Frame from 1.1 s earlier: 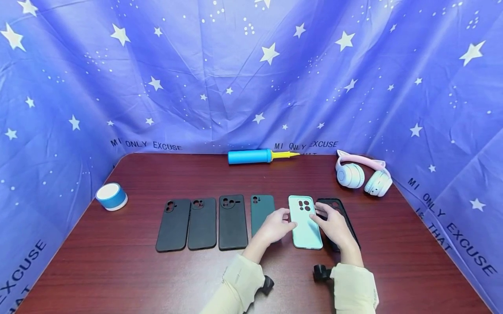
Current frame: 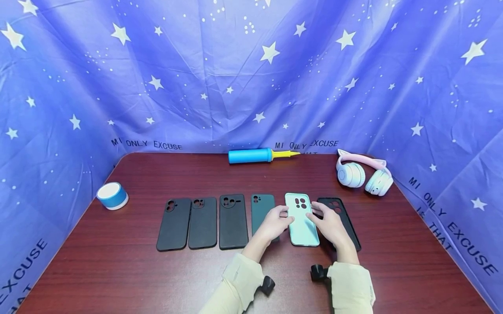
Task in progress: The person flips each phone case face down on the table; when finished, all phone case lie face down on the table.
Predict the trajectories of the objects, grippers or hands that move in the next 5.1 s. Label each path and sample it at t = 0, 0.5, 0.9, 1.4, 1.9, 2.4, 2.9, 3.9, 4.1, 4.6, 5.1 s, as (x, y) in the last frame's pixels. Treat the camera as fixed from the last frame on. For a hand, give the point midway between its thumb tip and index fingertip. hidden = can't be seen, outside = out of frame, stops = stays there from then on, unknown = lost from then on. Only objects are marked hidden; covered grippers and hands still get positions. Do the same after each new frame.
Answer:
right hand: (314, 209) (312, 209) (310, 209) (307, 210) (305, 207) (304, 206) (305, 205) (315, 204) (316, 206) (313, 210) (310, 212)

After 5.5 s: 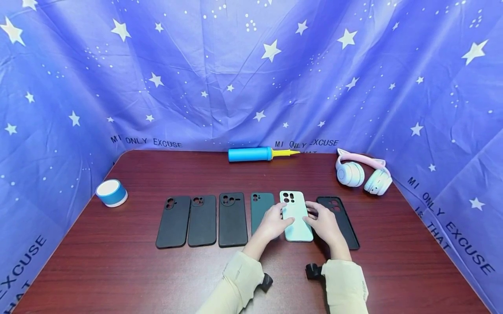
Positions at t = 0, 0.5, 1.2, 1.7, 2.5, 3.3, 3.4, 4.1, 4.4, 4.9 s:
left hand: (294, 211) (292, 208) (314, 213) (331, 210) (336, 215) (333, 213) (333, 213) (333, 214) (334, 213) (338, 212)
right hand: (309, 211) (318, 206) (350, 208) (353, 213) (351, 216) (351, 216) (351, 216) (346, 213) (344, 212) (342, 211)

